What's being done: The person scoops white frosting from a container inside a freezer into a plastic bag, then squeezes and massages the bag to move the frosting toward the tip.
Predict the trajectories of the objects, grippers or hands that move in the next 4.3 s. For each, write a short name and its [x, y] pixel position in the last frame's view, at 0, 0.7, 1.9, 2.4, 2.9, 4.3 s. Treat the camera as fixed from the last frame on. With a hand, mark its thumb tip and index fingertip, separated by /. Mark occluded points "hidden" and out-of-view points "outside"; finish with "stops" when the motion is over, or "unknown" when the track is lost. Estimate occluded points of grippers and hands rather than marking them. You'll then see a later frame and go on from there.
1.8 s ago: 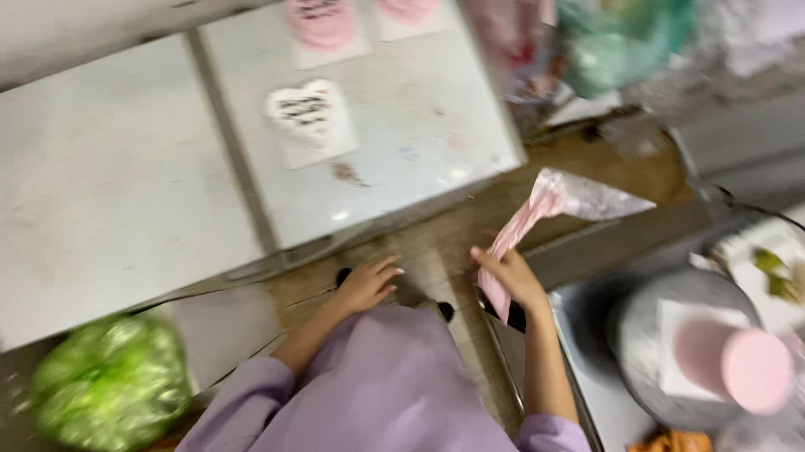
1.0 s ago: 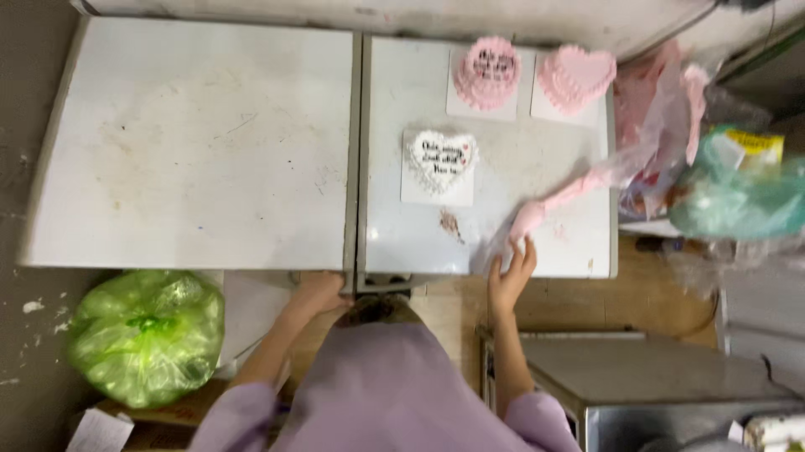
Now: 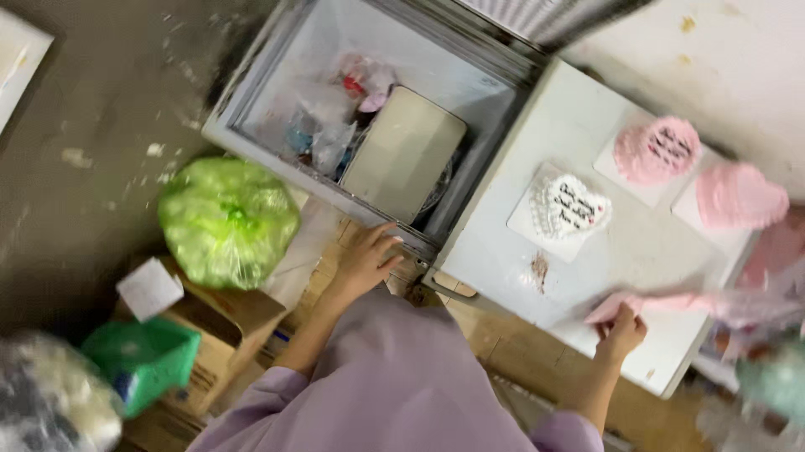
pink frosting piping bag: [654, 304] [601, 292] [654, 306] [661, 316] [757, 449] outside
left hand: [399, 261]/[397, 242] [297, 184]/[280, 155] [333, 191]/[318, 156] [463, 315]/[476, 296] [559, 359]/[587, 336] [536, 401]/[572, 380]
right hand: [625, 302]/[630, 305] [465, 251]/[476, 240] [604, 314]/[635, 331] [609, 306]/[630, 307] [667, 439]/[681, 399] [627, 436]/[600, 418]

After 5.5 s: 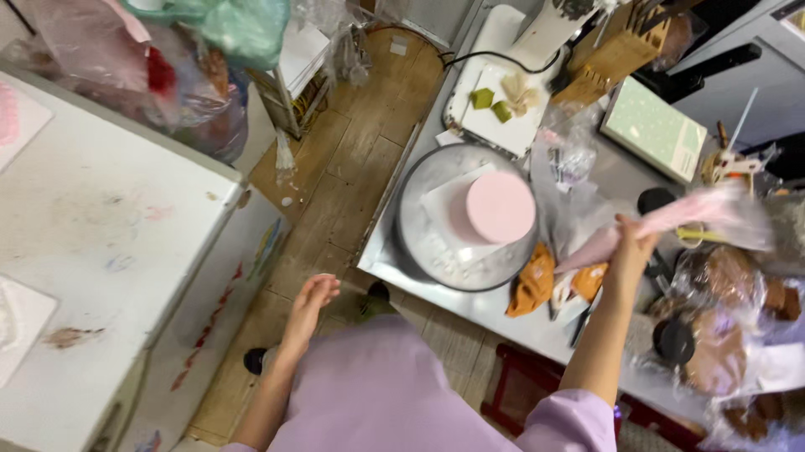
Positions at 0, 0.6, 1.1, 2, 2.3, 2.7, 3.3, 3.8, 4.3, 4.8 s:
pink frosting piping bag: [648, 226] [704, 148] [652, 139] [652, 139] [652, 139] [652, 139] [652, 139] [691, 151] [698, 93] [335, 268]
left hand: [321, 282]/[331, 278] [348, 255]/[351, 252] [391, 241]/[383, 228] [157, 440]/[166, 422] outside [172, 418]/[190, 403] [332, 254]/[339, 249] [365, 245]/[367, 242] [361, 236]/[364, 231] [297, 294]/[305, 256]
right hand: [625, 220]/[649, 214] [665, 146]/[704, 148] [554, 235]/[560, 224] [231, 433]/[223, 431] outside [277, 348]/[270, 339] [665, 141]/[675, 134] [657, 155]/[676, 152] [683, 131]/[692, 116] [378, 325]/[368, 266]

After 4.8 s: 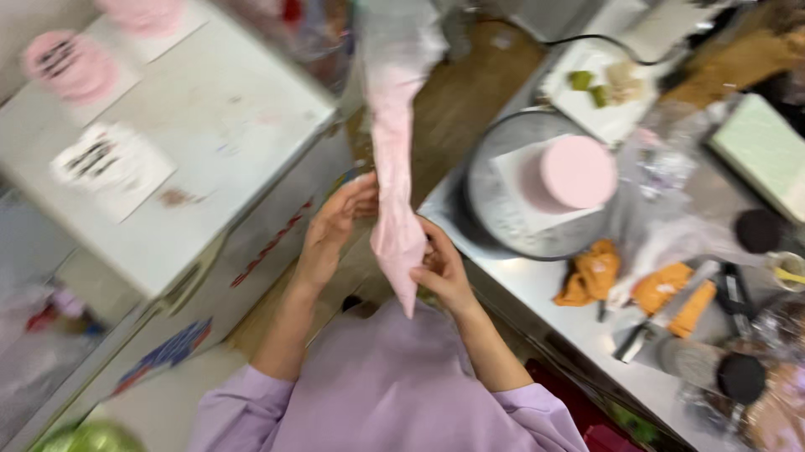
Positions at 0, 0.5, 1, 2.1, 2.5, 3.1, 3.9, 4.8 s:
pink frosting piping bag: [396, 201] [304, 265] [317, 273] [335, 310] [326, 302] [331, 300] [167, 399] outside
left hand: [357, 213]/[373, 184] [313, 271]/[309, 271] [306, 274]/[286, 265] [338, 279]/[349, 270] [325, 295]/[322, 263] [284, 292]/[289, 286] [164, 422]/[175, 387] outside
right hand: [417, 275]/[421, 221] [338, 267]/[343, 261] [342, 275]/[338, 267] [341, 296]/[328, 291] [366, 281]/[350, 277] [382, 276]/[368, 272] [228, 342]/[219, 330] outside

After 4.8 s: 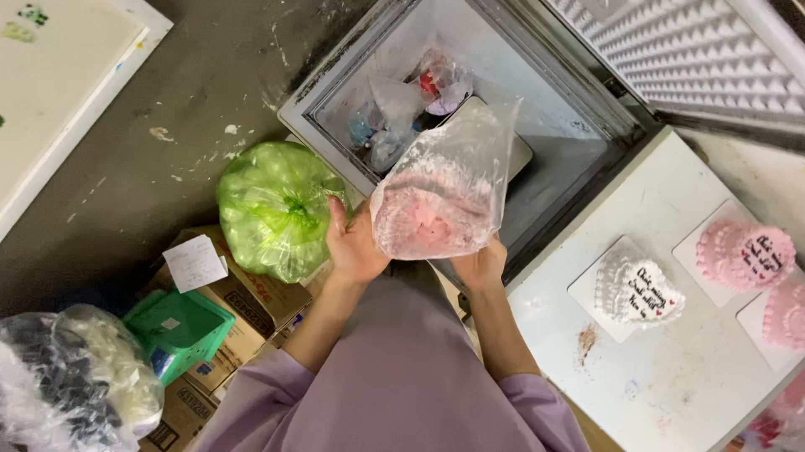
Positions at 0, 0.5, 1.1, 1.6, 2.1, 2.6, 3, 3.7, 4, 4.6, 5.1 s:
pink frosting piping bag: [438, 207] [406, 129] [329, 87] [314, 107] [309, 108] [318, 112] [342, 107] [369, 92] [367, 107] [353, 122] [379, 108]
beige rectangular tray: [506, 148] [506, 148] [471, 148] [459, 163] [454, 149] [413, 96] [428, 88] stops
left hand: [331, 201]/[399, 187] [412, 147]/[415, 128] [331, 92]/[331, 77] [311, 106]/[309, 90] [304, 104]/[304, 89] [312, 116]/[314, 103] [339, 112]/[346, 104] [369, 92]/[378, 91] [387, 119]/[398, 119] [366, 140]/[378, 138] [378, 114]/[391, 111]
right hand: [473, 231]/[464, 206] [463, 137]/[439, 125] [481, 164]/[484, 171] [472, 171]/[479, 176] [475, 154]/[480, 159] [384, 97]/[414, 88] [476, 135]/[474, 137] [465, 177]/[470, 174] [468, 175]/[465, 158] [480, 146]/[483, 141] [449, 203]/[458, 201]

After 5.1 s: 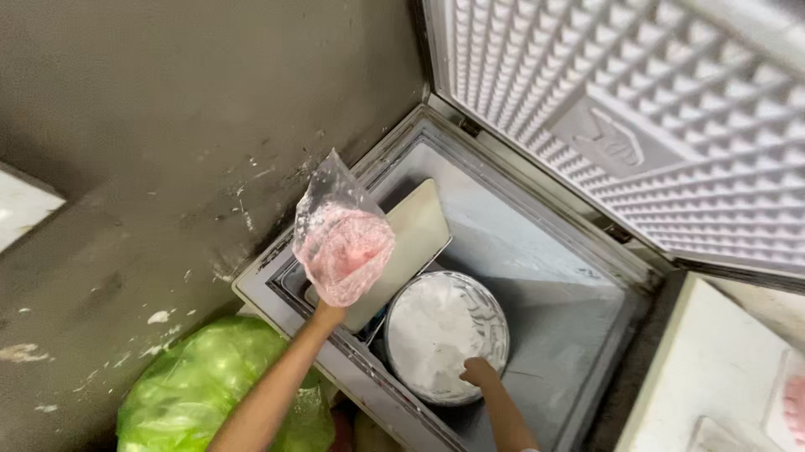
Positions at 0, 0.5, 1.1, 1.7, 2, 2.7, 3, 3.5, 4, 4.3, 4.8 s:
pink frosting piping bag: [343, 245] [348, 235] [357, 246] [351, 252] [350, 249] [342, 297] [358, 362] [363, 407] [331, 431] [306, 418] outside
frosting-covered spatula: hidden [455, 338] [443, 315] [417, 313] [433, 281] [542, 337] outside outside [473, 403] hidden hidden
left hand: [342, 255]/[359, 246] [348, 243]/[364, 237] [347, 274]/[365, 269] [341, 284]/[358, 275] [341, 279]/[358, 269] [341, 286]/[373, 261] [358, 351]/[389, 294] [368, 414]/[391, 330] outside/[381, 386] outside/[371, 396] outside/[391, 436]
right hand: [447, 374]/[460, 366] [451, 356]/[460, 348] [453, 323]/[454, 326] [413, 320]/[413, 328] [433, 285]/[433, 285] [532, 413]/[535, 380] outside outside outside/[531, 444] [468, 448]/[471, 404] outside

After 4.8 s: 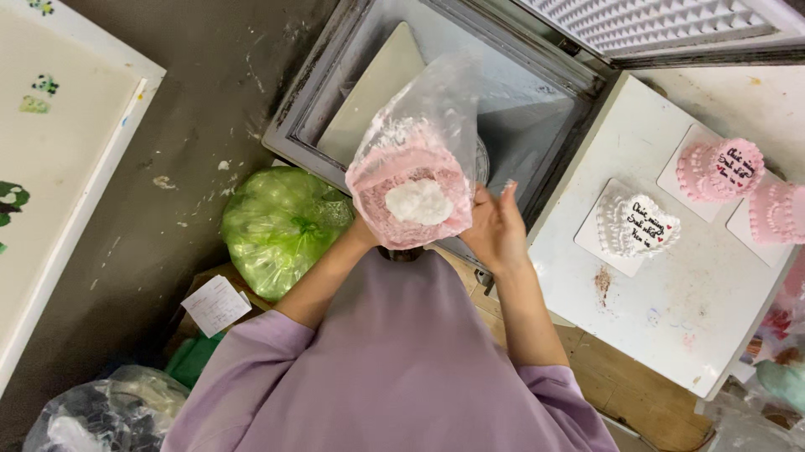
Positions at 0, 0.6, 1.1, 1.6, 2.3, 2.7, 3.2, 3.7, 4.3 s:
pink frosting piping bag: [413, 182] [427, 148] [484, 148] [481, 150] [525, 230] [583, 335] outside outside outside
left hand: [428, 190]/[431, 147] [422, 171]/[417, 123] [363, 172]/[392, 57] [410, 117]/[372, 54] [491, 269]/[497, 211] [550, 347]/[569, 316] outside outside outside
right hand: [515, 186]/[453, 186] [660, 248]/[680, 214] [455, 188]/[443, 174] [453, 213]/[456, 186] [536, 274]/[551, 262] [553, 374]/[584, 352] outside outside outside

